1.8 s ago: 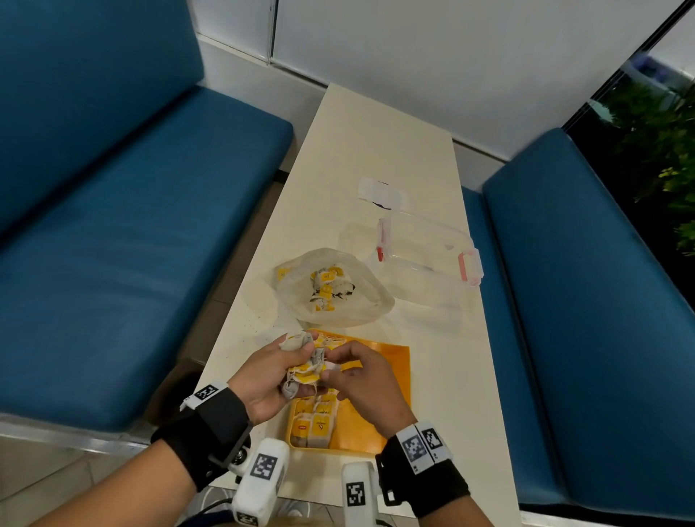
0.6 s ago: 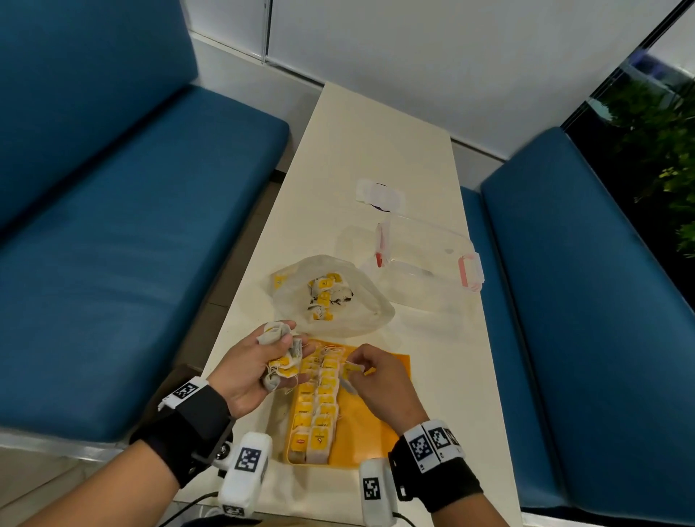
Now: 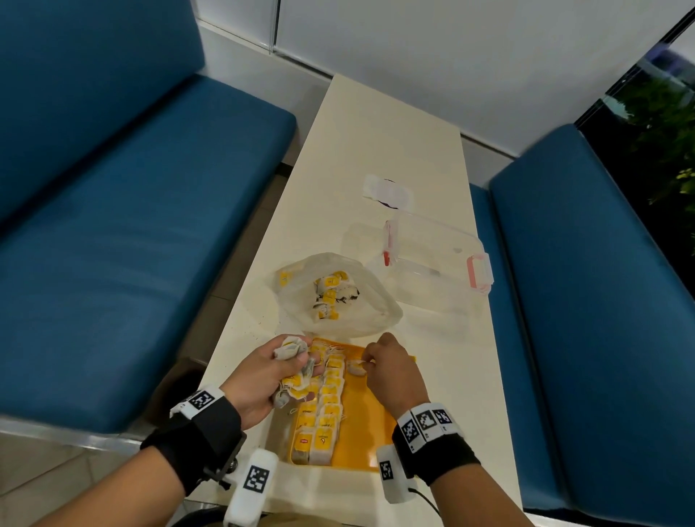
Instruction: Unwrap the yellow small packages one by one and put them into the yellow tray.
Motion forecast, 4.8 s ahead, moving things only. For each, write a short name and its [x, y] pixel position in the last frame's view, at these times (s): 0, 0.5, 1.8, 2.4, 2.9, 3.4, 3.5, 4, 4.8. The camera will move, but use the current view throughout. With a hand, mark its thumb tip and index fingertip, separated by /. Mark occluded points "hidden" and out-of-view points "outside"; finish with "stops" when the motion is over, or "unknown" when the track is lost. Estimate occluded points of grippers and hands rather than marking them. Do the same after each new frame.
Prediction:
yellow-tagged tea bag: hidden hidden hidden [358, 380] [363, 380] [357, 367] [356, 366] [356, 361] hidden
left hand: [306, 358]/[311, 345] [307, 363]/[312, 349] [318, 347]/[329, 345] [308, 352]/[314, 346] [309, 360]/[315, 350] [308, 362]/[313, 350] [308, 363]/[313, 351] [307, 363]/[312, 352] [322, 345]/[326, 342]
right hand: [371, 361]/[364, 360] [362, 350]/[362, 345] [316, 381]/[317, 378] [369, 374]/[357, 369] [370, 389]/[366, 385] [365, 370]/[359, 362] [360, 369]/[359, 361] [357, 366]/[361, 366] [321, 382]/[314, 364]

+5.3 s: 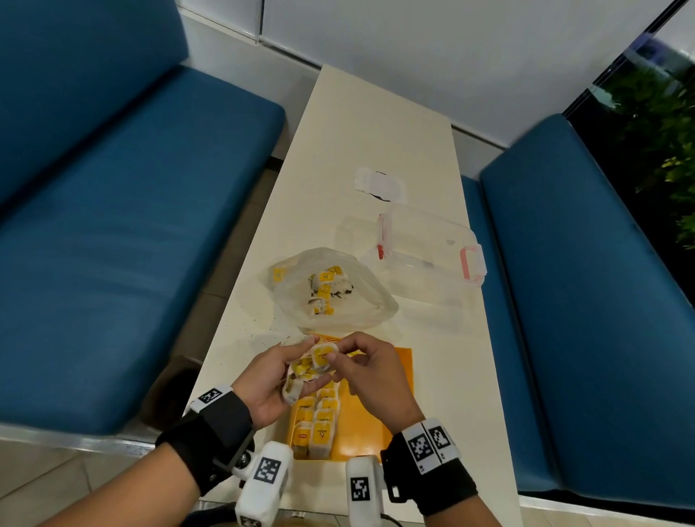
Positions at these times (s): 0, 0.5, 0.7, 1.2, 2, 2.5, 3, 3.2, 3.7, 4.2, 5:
yellow-tagged tea bag: [323, 355] [335, 348] [340, 346] [373, 363] [351, 365] stops
yellow-tagged tea bag: hidden hidden hidden hidden hidden hidden [314, 364] [311, 364] [376, 341] [343, 347] [339, 346]
left hand: [315, 342]/[327, 342] [314, 338]/[328, 340] [315, 336]/[331, 338] [316, 340]/[322, 337] [317, 350]/[320, 345] [309, 339]/[322, 346] [325, 330]/[346, 363] [321, 332]/[344, 360] [311, 340]/[331, 344] [321, 350]/[324, 331] [327, 365]/[322, 337]
right hand: [330, 353]/[334, 356] [340, 347]/[344, 348] [347, 345]/[347, 341] [378, 360]/[375, 360] [357, 372]/[358, 366] [365, 364]/[363, 364] [337, 369]/[329, 346] [348, 362]/[346, 359] [384, 338]/[380, 333] [353, 350]/[358, 347] [346, 349]/[352, 346]

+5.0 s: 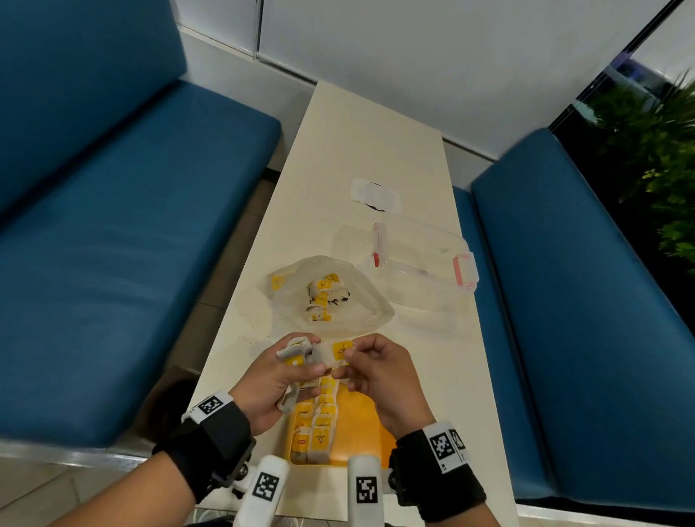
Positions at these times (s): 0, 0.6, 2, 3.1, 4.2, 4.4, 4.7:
yellow-tagged tea bag: [338, 351] [358, 396] [350, 371] hidden [347, 369] [347, 369] hidden
yellow-tagged tea bag: hidden hidden hidden [330, 335] [355, 399] [351, 393] [347, 382]
left hand: [326, 369]/[321, 342] [317, 363]/[314, 347] [305, 327]/[325, 344] [297, 325]/[327, 338] stops
right hand: [344, 353]/[351, 350] [369, 389]/[362, 387] [363, 361]/[367, 357] [337, 341]/[342, 341] [358, 404]/[358, 395] [362, 403]/[352, 396] [352, 387]/[350, 371]

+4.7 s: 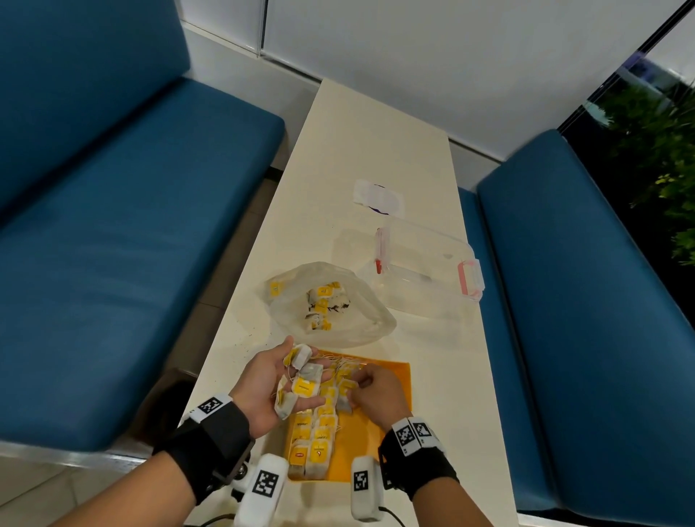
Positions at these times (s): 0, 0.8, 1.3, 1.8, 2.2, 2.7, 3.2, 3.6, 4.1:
bunch of yellow-tagged tea bags: [298, 382] [302, 381] [294, 384] [292, 390] [291, 397] [287, 402] stops
yellow-tagged tea bag: [307, 382] [317, 381] [340, 374] [382, 354] [371, 393] [365, 396] [361, 415] [347, 403] [345, 407]
yellow-tagged tea bag: hidden hidden hidden [298, 366] [303, 375] [300, 380] stops
left hand: [293, 338]/[319, 353] [298, 339]/[328, 353] [294, 343]/[325, 357] [294, 347]/[325, 363] [306, 353]/[324, 370] [304, 359]/[320, 373] [304, 360]/[321, 377] [303, 361]/[322, 378] [297, 357]/[323, 379]
right hand: [351, 399]/[349, 382] [322, 383]/[335, 395] [348, 377]/[352, 376] [390, 359]/[387, 352] [377, 396]/[373, 389] [374, 397]/[373, 390] [369, 413]/[367, 408] [349, 407]/[353, 399] [347, 398]/[358, 384]

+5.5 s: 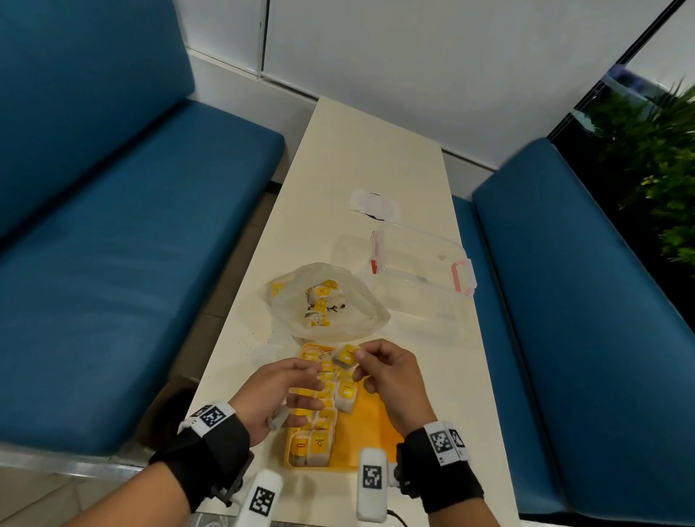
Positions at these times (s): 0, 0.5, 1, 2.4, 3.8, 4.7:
translucent plastic bag: [327, 302] [327, 302] [327, 302] [327, 302] [333, 300] [309, 298]
yellow-tagged tea bag: [346, 355] [351, 412] [345, 399] [346, 399] hidden hidden
yellow-tagged tea bag: [279, 416] [276, 417] [275, 417] [351, 368] [341, 421] [341, 421]
left hand: [320, 373]/[326, 369] [313, 369]/[320, 373] [306, 358]/[316, 376] [316, 377]/[313, 368] [305, 301]/[306, 289] [311, 318]/[310, 310]
right hand: [357, 355]/[356, 360] [357, 401]/[359, 404] [351, 390]/[350, 391] [354, 372]/[356, 373] [357, 314]/[375, 305] [352, 310]/[345, 304]

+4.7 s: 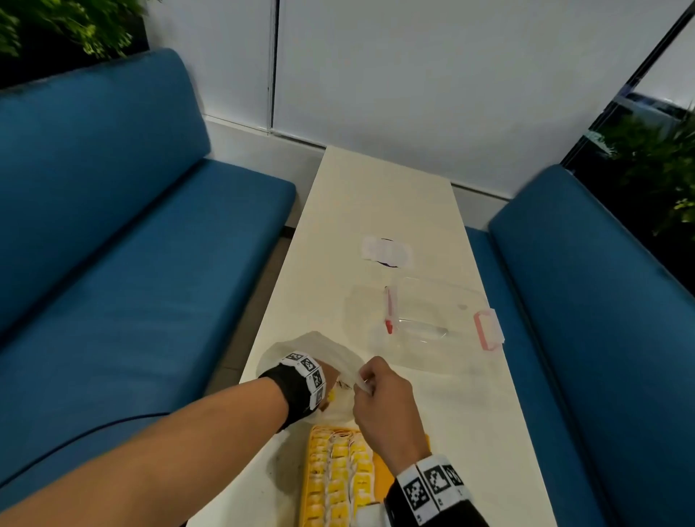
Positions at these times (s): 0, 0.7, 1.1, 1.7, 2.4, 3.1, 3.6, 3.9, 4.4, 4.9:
translucent plastic bag: [320, 369] [329, 364] [334, 360] [335, 367] [327, 373] stops
bunch of yellow-tagged tea bags: hidden hidden hidden [323, 375] [315, 474] [291, 480] [297, 497] [306, 505] stops
yellow-tagged tea bag: hidden hidden hidden hidden [328, 425] [383, 476] [382, 526] outside outside outside
left hand: [324, 389]/[323, 378] [343, 378]/[342, 383] [341, 367]/[346, 372] [329, 378]/[339, 345] [344, 457]/[347, 427] [313, 463]/[317, 430] [321, 480]/[325, 444] [330, 489]/[333, 453] [335, 495]/[336, 460] [333, 495]/[336, 461]
right hand: [366, 389]/[357, 384] [375, 374]/[367, 369] [387, 368]/[383, 367] [378, 378]/[381, 379] [337, 430]/[337, 428] [390, 477]/[396, 474] outside outside outside [373, 523]/[370, 519]

